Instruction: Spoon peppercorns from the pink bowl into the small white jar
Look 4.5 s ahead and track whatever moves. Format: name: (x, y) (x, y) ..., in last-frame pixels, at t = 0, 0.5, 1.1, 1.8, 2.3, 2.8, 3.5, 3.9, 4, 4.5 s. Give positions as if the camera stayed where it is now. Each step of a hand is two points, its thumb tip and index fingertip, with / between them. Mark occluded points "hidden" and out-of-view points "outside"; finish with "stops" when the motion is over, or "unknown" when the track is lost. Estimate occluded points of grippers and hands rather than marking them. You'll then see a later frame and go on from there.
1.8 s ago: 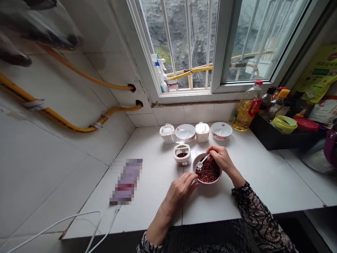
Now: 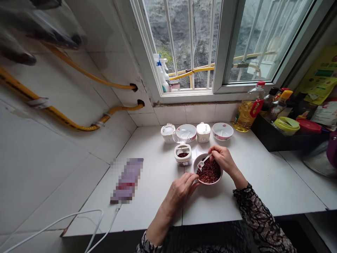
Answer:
small white plastic spoon: (203, 162) (187, 151) (201, 167) (203, 163) (195, 148) (202, 156) (202, 163) (199, 153) (192, 147) (201, 155)
right hand: (213, 152)/(208, 154) (199, 152)/(191, 153) (207, 158)/(202, 163) (212, 154)/(207, 157) (208, 146)/(204, 147) (211, 150)/(206, 152) (211, 154)/(207, 157) (210, 146)/(206, 148) (206, 144)/(202, 145) (209, 149)/(204, 151)

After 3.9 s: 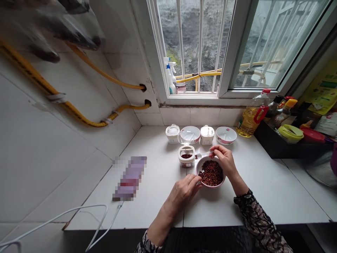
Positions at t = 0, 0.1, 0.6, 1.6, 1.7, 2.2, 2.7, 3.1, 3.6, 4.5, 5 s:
small white plastic spoon: (203, 155) (196, 149) (205, 157) (205, 164) (205, 163) (192, 153) (205, 167) (205, 167) (204, 158) (205, 167) (204, 170)
right hand: (213, 149)/(210, 151) (211, 147)/(207, 147) (213, 152)/(208, 154) (215, 156)/(211, 158) (215, 154)/(212, 156) (204, 155)/(197, 156) (210, 161)/(206, 165) (214, 158)/(210, 161) (214, 151)/(211, 153) (211, 160)/(207, 164) (212, 161)/(208, 164)

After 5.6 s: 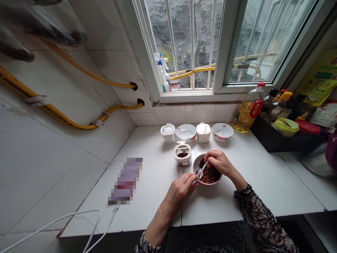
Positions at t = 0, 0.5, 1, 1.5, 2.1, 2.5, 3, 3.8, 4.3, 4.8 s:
small white plastic spoon: (202, 170) (201, 157) (197, 153) (201, 168) (201, 169) (203, 166) (203, 168) (201, 157) (195, 153) (201, 166)
right hand: (209, 160)/(206, 163) (210, 150)/(207, 151) (208, 150)/(202, 152) (207, 158)/(203, 163) (207, 158)/(204, 163) (211, 156)/(207, 160) (210, 158)/(207, 161) (210, 149)/(207, 151) (206, 151)/(200, 153) (207, 157)/(203, 161)

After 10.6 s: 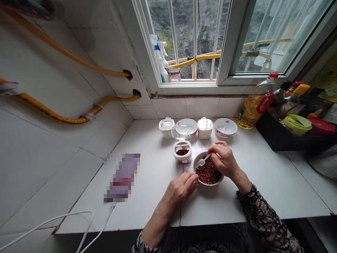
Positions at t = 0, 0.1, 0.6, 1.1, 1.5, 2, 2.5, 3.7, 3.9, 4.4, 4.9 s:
small white plastic spoon: (204, 160) (203, 161) (202, 165) (202, 155) (190, 150) (203, 165) (202, 163) (203, 162) (202, 166) stops
right hand: (212, 152)/(207, 156) (209, 155)/(205, 159) (211, 154)/(205, 159) (212, 147)/(208, 149) (204, 151)/(196, 151) (207, 157)/(203, 162) (210, 153)/(206, 158) (209, 155)/(205, 160) (208, 156)/(204, 162) (212, 154)/(207, 158) (212, 154)/(208, 157)

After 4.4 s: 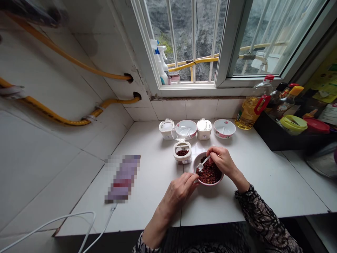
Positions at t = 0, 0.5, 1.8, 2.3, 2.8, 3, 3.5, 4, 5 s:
small white plastic spoon: (203, 164) (203, 165) (202, 164) (202, 164) (199, 152) (189, 148) (202, 165) (201, 169) (203, 164)
right hand: (211, 154)/(207, 159) (212, 155)/(207, 158) (208, 157)/(204, 162) (211, 154)/(207, 158) (210, 146)/(206, 147) (201, 149)/(195, 150) (209, 155)/(205, 161) (209, 157)/(205, 163) (212, 154)/(208, 158)

